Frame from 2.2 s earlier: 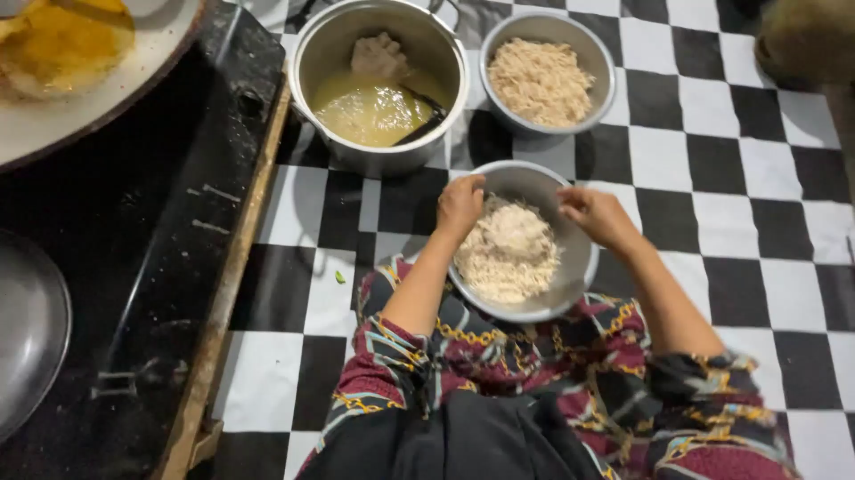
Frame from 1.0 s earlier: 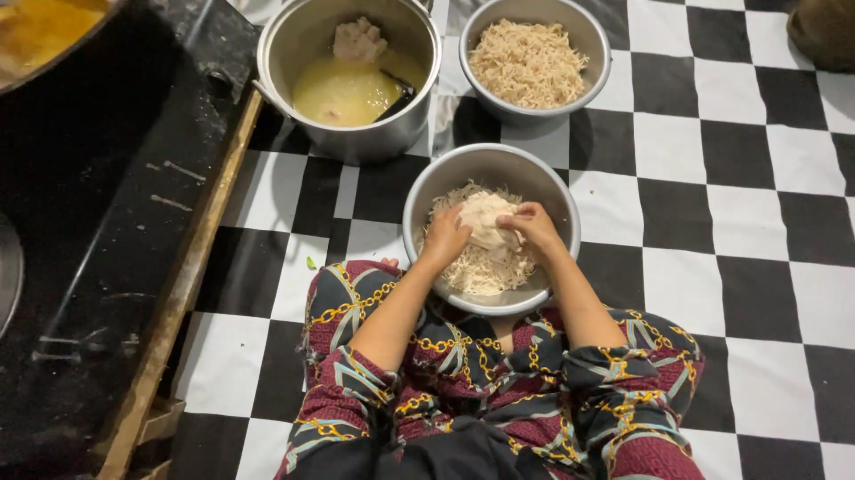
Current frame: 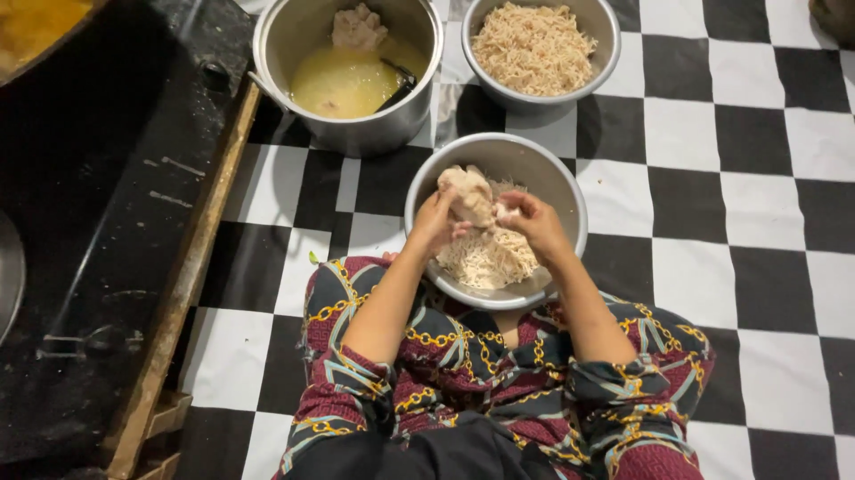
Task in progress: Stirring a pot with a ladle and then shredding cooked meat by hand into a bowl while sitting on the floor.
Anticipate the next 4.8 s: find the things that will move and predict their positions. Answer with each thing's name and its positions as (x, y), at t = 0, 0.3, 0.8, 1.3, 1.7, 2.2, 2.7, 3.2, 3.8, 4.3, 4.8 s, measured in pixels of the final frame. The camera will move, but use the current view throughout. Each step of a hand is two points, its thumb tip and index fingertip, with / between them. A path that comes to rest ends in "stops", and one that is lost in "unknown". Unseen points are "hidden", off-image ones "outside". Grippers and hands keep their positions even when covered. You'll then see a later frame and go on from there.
small cooked chicken piece: (505, 211) (506, 213) (491, 216) (486, 215) (488, 224) (486, 218) (481, 218) (481, 222) (489, 223) stops
left hand: (456, 188)/(451, 190) (488, 210)/(488, 201) (501, 223)/(493, 213) (501, 223)/(496, 211) (502, 232)/(499, 217) (501, 225)/(497, 210) (499, 224)/(493, 211) (501, 224)/(496, 213) (505, 229)/(502, 216) (504, 227)/(499, 211) (501, 227)/(494, 202)
right hand: (498, 226)/(502, 195) (505, 223)/(512, 195) (511, 227)/(510, 211) (506, 225)/(509, 207) (507, 229)/(506, 218) (506, 230)/(507, 217) (510, 225)/(515, 214) (526, 218)/(518, 211) (521, 223)/(517, 214) (519, 225)/(510, 218) (512, 231)/(508, 222)

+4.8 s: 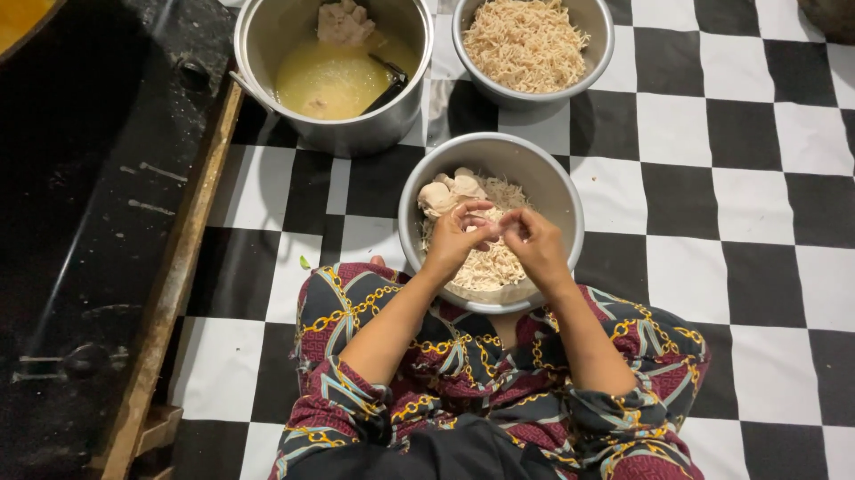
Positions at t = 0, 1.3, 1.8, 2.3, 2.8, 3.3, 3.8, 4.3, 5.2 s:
small cooked chicken piece: (488, 229) (496, 220) (495, 221) (492, 225) (493, 227) (497, 228) (485, 224) (471, 223) (481, 208)
left hand: (496, 230)/(488, 205) (489, 228)/(493, 205) (497, 222)/(494, 206) (492, 223)/(490, 197) (501, 232)/(491, 202) (505, 236)/(500, 213) (486, 215)/(484, 205) (478, 212)/(477, 200) (490, 214)/(483, 177)
right hand: (506, 234)/(502, 225) (502, 227)/(506, 218) (493, 239)/(502, 228) (508, 223)/(512, 215) (501, 229)/(503, 222) (506, 223)/(510, 219) (511, 222)/(515, 216) (514, 247)/(514, 241) (499, 208)/(492, 204)

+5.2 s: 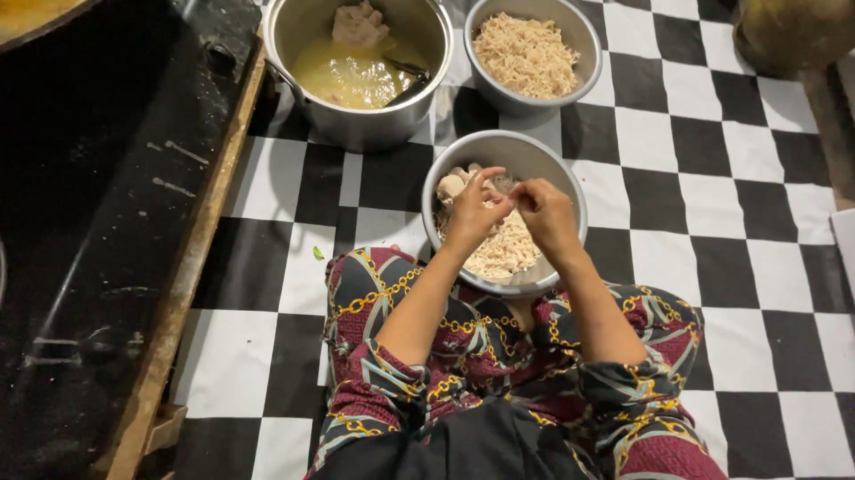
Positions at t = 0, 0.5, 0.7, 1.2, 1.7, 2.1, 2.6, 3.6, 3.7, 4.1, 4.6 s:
small cooked chicken piece: (501, 201) (504, 208) (507, 205) (509, 203) (511, 203) (509, 203) (510, 204) (510, 207) (512, 211) stops
left hand: (510, 206)/(503, 172) (514, 221)/(506, 180) (513, 207)/(499, 172) (513, 209)/(504, 183) (515, 208)/(508, 186) (515, 212)/(510, 186) (513, 214)/(504, 183) (511, 216)/(501, 177) (509, 214)/(503, 177) (508, 203)/(508, 174) (519, 215)/(518, 198)
right hand: (517, 201)/(511, 197) (536, 205)/(533, 200) (514, 218)/(519, 208) (518, 213)/(522, 203) (538, 213)/(535, 203) (534, 212)/(529, 204) (531, 214)/(531, 205) (535, 219)/(529, 207) (511, 224)/(518, 210) (501, 231)/(507, 218) (523, 218)/(528, 205)

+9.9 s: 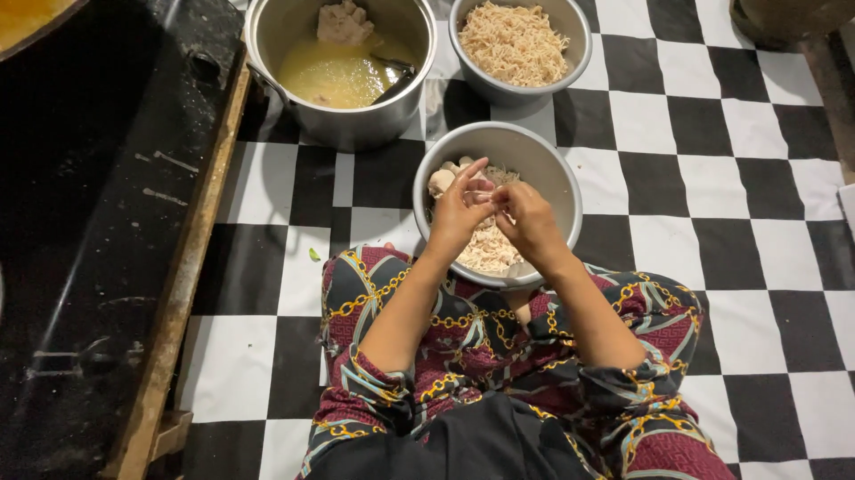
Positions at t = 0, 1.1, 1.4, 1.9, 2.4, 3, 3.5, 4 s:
floppy strip of cooked chicken: hidden (477, 191) (475, 177) (524, 134) (510, 207) (553, 216) (506, 208) (508, 214)
left hand: (497, 210)/(481, 158) (457, 185)/(457, 166) (451, 181)/(449, 158) (447, 177)/(441, 154) (511, 216)/(509, 206) (476, 198)/(473, 189) (506, 213)/(499, 195) (504, 229)/(513, 179)
right hand: (497, 212)/(494, 200) (487, 190)/(483, 186) (483, 162)/(474, 158) (540, 112)/(536, 107) (514, 205)/(516, 200) (561, 203)/(564, 191) (520, 207)/(528, 196) (502, 218)/(501, 205)

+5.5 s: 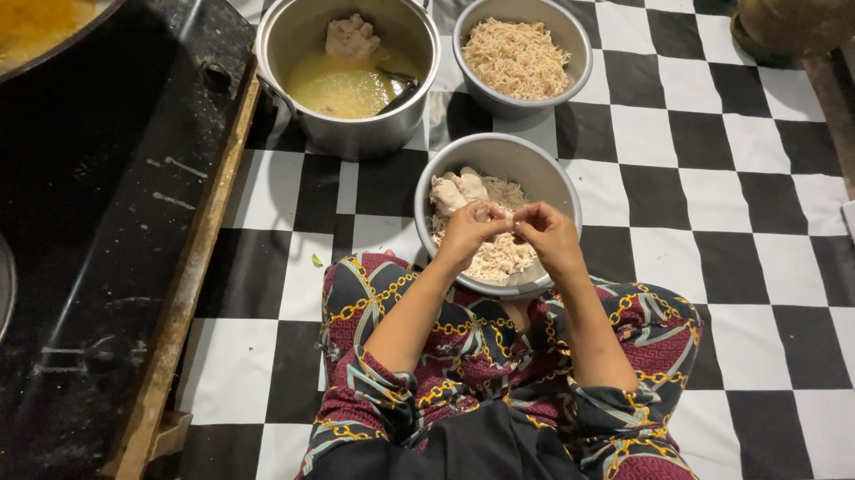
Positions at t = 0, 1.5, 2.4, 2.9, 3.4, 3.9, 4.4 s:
left hand: (513, 225)/(502, 215) (502, 220)/(501, 203) (496, 223)/(501, 196) (505, 232)/(493, 198) (497, 224)/(502, 204) (497, 231)/(500, 214) (500, 225)/(496, 209)
right hand: (514, 226)/(516, 216) (526, 223)/(524, 215) (525, 233)/(517, 227) (505, 240)/(504, 231) (525, 234)/(519, 223) (505, 233)/(506, 229) (515, 223)/(512, 217)

